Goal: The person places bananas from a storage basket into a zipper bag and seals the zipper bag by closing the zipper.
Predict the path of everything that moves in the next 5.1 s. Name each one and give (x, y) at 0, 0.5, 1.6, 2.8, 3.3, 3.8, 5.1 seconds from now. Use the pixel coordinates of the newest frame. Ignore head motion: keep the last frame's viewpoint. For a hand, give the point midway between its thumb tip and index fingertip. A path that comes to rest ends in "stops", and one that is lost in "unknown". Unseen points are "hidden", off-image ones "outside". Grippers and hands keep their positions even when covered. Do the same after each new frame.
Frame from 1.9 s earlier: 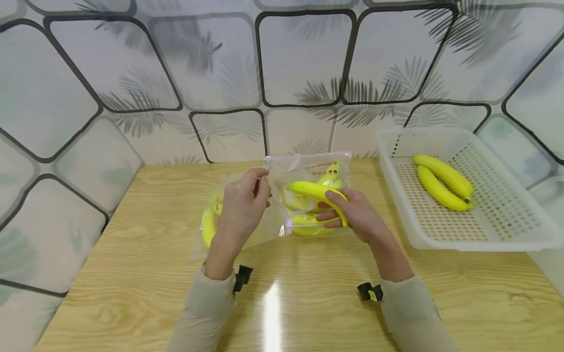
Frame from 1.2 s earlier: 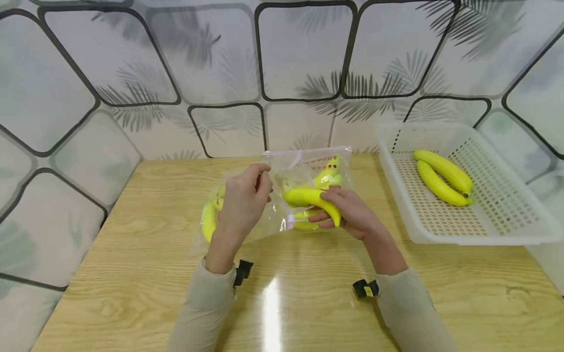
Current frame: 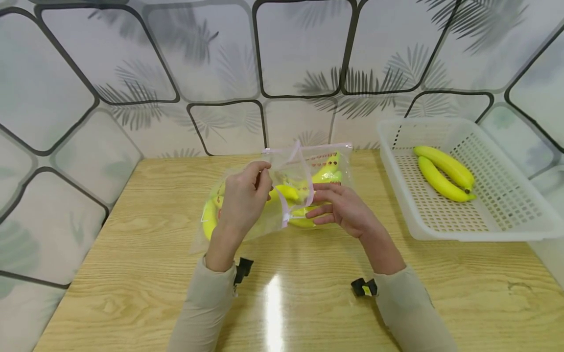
yellow banana: (280, 192) (269, 200) stops
yellow banana: (441, 184) (441, 184) (441, 184) (441, 184) (436, 186) (432, 187) (434, 157)
right hand: (312, 190) (306, 190) (346, 175) (433, 185) unknown

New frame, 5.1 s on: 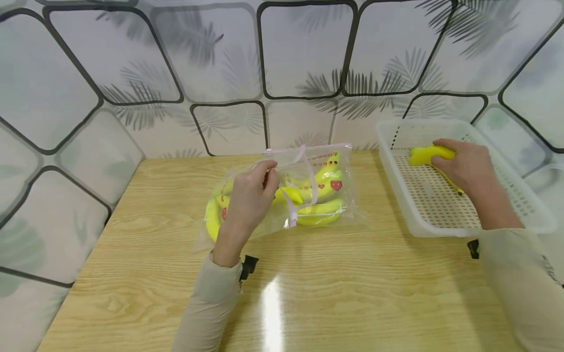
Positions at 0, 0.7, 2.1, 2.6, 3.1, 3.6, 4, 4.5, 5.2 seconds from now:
yellow banana: (434, 154) (416, 138) (315, 182) (313, 183) (311, 181) (306, 179) (299, 176) (290, 195) (284, 207)
right hand: (435, 148) (422, 140) (321, 185) (323, 183) (322, 179) (322, 178) (318, 183) (314, 189) (311, 192)

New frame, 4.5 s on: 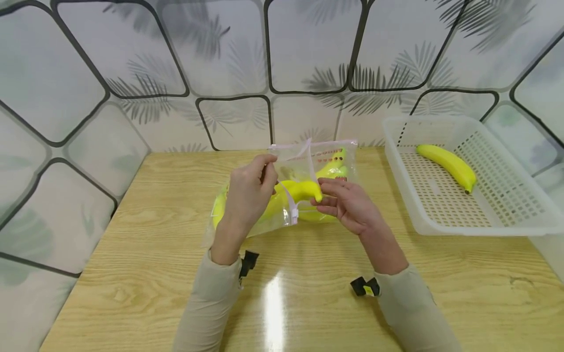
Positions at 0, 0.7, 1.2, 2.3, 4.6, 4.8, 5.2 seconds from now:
yellow banana: (295, 191) (288, 202) (285, 204) (276, 202) stops

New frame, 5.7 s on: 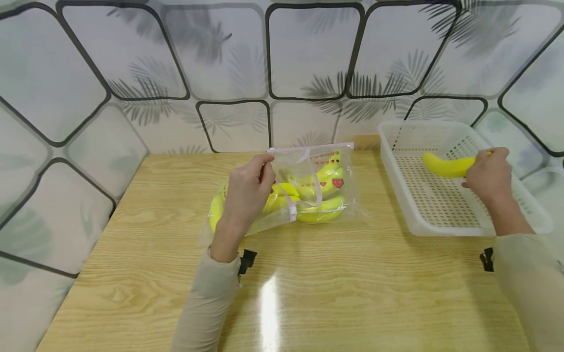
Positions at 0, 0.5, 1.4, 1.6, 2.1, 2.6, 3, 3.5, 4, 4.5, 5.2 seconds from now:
clear zipper bag with pink seal: (262, 201) (261, 202) (260, 201) (260, 201) (259, 200) (260, 200) (260, 201) (261, 203) (261, 203) (257, 198) (250, 191)
yellow banana: (454, 167) (440, 153) (353, 182) (340, 185) (326, 185) (317, 185) (314, 185) (313, 186) (309, 182) (295, 170) (284, 161)
left hand: (272, 162) (271, 162) (271, 162) (271, 162) (271, 163) (270, 163) (271, 164) (275, 165) (276, 166) (260, 151) (252, 140)
right hand: (484, 151) (482, 131) (389, 152) (375, 156) (358, 166) (339, 176) (339, 174) (328, 178) (323, 176) (316, 168) (305, 155)

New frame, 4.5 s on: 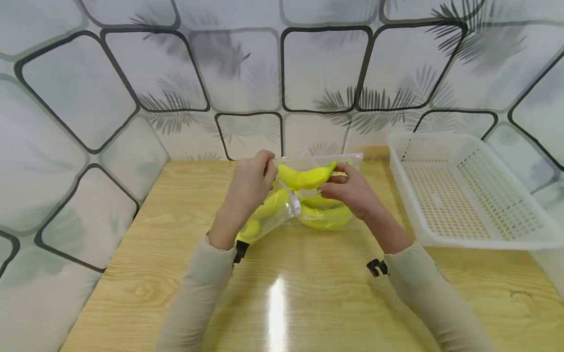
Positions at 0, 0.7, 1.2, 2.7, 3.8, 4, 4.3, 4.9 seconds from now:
clear zipper bag with pink seal: (269, 203) (262, 197) (256, 193) (247, 189) (252, 180) (250, 181) (249, 180) (253, 190)
yellow banana: (305, 179) (295, 169) (283, 165) hidden hidden hidden hidden hidden
left hand: (273, 160) (266, 150) (243, 155) (211, 149) (219, 146) (218, 145) (223, 134) (215, 128)
right hand: (325, 177) (315, 165) (301, 159) (266, 139) (234, 209) (237, 199) (240, 205) (277, 193)

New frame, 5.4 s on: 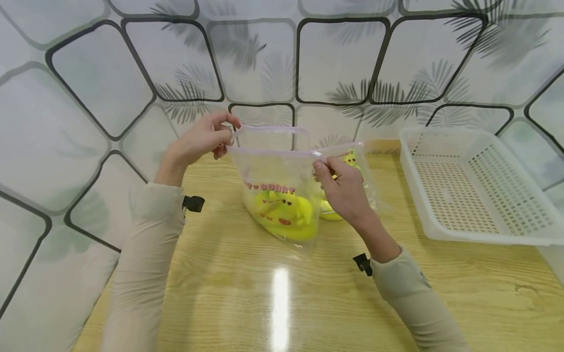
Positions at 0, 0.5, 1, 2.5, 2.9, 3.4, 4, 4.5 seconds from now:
clear zipper bag with pink seal: (279, 187) (281, 188) (282, 189) (319, 186) stops
left hand: (236, 134) (242, 137) (219, 149) (260, 156) (262, 153) (259, 151) (255, 147) (253, 147)
right hand: (315, 170) (316, 168) (333, 165) (383, 149) (388, 147) (380, 159) (378, 159) (375, 161)

